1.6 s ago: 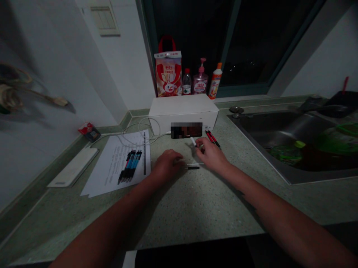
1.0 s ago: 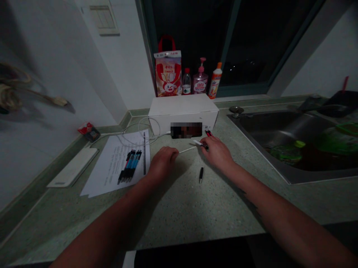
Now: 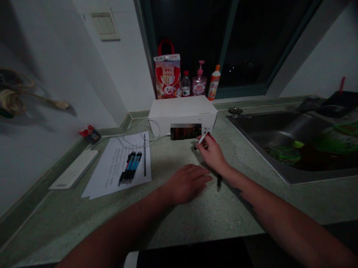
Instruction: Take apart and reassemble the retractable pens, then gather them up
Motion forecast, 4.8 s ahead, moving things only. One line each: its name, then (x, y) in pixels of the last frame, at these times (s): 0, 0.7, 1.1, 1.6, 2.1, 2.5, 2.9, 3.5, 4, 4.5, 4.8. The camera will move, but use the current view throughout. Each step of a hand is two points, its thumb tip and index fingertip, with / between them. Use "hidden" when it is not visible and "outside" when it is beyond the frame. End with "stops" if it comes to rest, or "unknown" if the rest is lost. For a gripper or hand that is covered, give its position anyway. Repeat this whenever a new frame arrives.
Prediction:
white pen barrel with black clip: (201, 140) (207, 137) (202, 141) (198, 144) (197, 145) (197, 144) (192, 147) (192, 153) (187, 155) (188, 159) (187, 161)
black pen grip section: (219, 182) (219, 179) (211, 171) (182, 149) (183, 150) (184, 150) (183, 151) (181, 153) (175, 156) (176, 158) (179, 161)
left hand: (204, 185)/(211, 180) (211, 185)/(214, 182) (202, 174)/(211, 170) (179, 151)/(185, 146) (180, 152)/(186, 147) (181, 152)/(186, 148) (177, 153)/(184, 149) (182, 156)/(183, 154) (177, 158)/(180, 157) (178, 161)/(181, 160) (179, 163)/(182, 162)
right hand: (197, 144)/(196, 139) (205, 137)/(201, 135) (199, 143)/(195, 140) (198, 145)/(193, 143) (198, 146)/(193, 144) (198, 146)/(194, 144) (197, 148)/(192, 145) (189, 155)/(188, 153) (184, 156)/(183, 156) (185, 160)/(183, 159) (185, 159)/(186, 164)

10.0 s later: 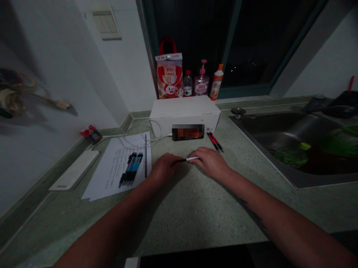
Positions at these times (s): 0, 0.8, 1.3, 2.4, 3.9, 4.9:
white pen barrel with black clip: (192, 159) (192, 153) (194, 155) (219, 132) (217, 138) hidden
black pen grip section: (181, 161) (183, 162) (190, 165) hidden hidden hidden
left hand: (180, 163)/(184, 162) (183, 166)/(188, 164) (191, 172)/(192, 170) (185, 166)/(187, 161) (129, 156)/(127, 158) (141, 154)/(138, 153)
right hand: (190, 160)/(190, 160) (195, 145)/(196, 141) (194, 146)/(197, 139) (218, 136)/(216, 133) (222, 144)/(220, 140) (213, 139)/(210, 136)

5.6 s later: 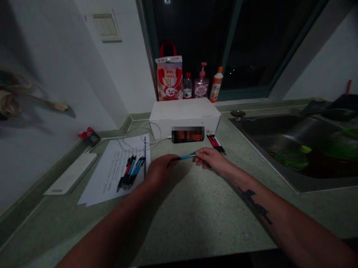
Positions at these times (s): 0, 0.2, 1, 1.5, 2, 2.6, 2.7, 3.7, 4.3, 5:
blue pen barrel with black clip: (186, 157) (186, 157) (189, 159) (189, 159) (188, 161) (194, 157) (198, 151) (192, 155) (191, 157) (188, 159)
black pen grip section: (175, 159) (175, 159) (177, 161) (179, 161) (180, 162) (179, 158) (176, 156) (189, 172) stops
thin white ink refill: hidden hidden hidden hidden hidden (187, 158) (187, 154) (197, 173) stops
left hand: (175, 161)/(178, 159) (175, 161)/(178, 161) (177, 162)/(181, 160) (177, 162)/(181, 160) (179, 163)/(183, 161) (176, 161)/(181, 161) (174, 159)/(178, 158) (186, 161)/(188, 163) (179, 164)/(182, 163) (178, 161)/(179, 161)
right hand: (193, 154)/(197, 157) (194, 154)/(195, 154) (192, 157)/(193, 159) (191, 160)/(191, 160) (191, 161)/(191, 166) (195, 158)/(191, 158) (198, 153)/(194, 153) (190, 159)/(184, 159) (191, 159)/(188, 155) (190, 161)/(189, 157)

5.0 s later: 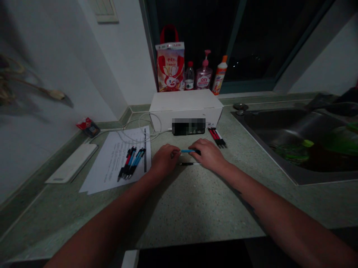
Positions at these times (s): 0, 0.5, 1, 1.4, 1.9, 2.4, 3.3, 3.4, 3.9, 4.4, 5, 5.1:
black pen grip section: (187, 164) (188, 166) (182, 158) (177, 156) (178, 158) (178, 159) (188, 153) (188, 153) (188, 155) (191, 156) stops
thin white ink refill: (197, 164) (198, 166) (189, 157) (187, 155) (187, 157) stops
left hand: (178, 153)/(180, 153) (187, 168)/(189, 168) (181, 160)/(185, 159) (176, 159)/(179, 157) (179, 160)/(181, 160) (178, 158)/(180, 158) (180, 155)/(182, 162) (181, 155)/(182, 162) (182, 158)/(185, 159) stops
right hand: (191, 153)/(189, 150) (189, 151)/(187, 148) (191, 157)/(190, 157) (196, 154)/(195, 155) (196, 156)/(194, 158) (196, 159)/(195, 159) (192, 153)/(191, 154) (192, 155)/(191, 153) (189, 156)/(187, 157) stops

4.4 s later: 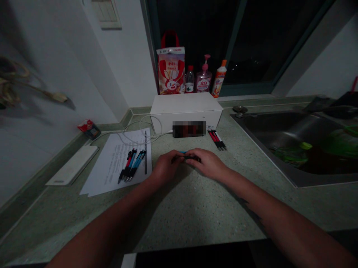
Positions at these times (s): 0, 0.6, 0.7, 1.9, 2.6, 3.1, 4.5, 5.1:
black pen grip section: (191, 158) (192, 157) (191, 156) (192, 168) (192, 158) (193, 158) (194, 155) (195, 156)
left hand: (182, 159)/(185, 159) (183, 158)/(184, 159) (183, 159)/(185, 159) (172, 161)/(175, 161) (184, 158)/(184, 158) stops
right hand: (188, 160)/(185, 158) (187, 160)/(185, 158) (188, 160)/(186, 158) (190, 171)/(188, 169) (190, 162)/(189, 159) (189, 159)/(188, 158) (188, 157)/(188, 157) (189, 156)/(189, 160)

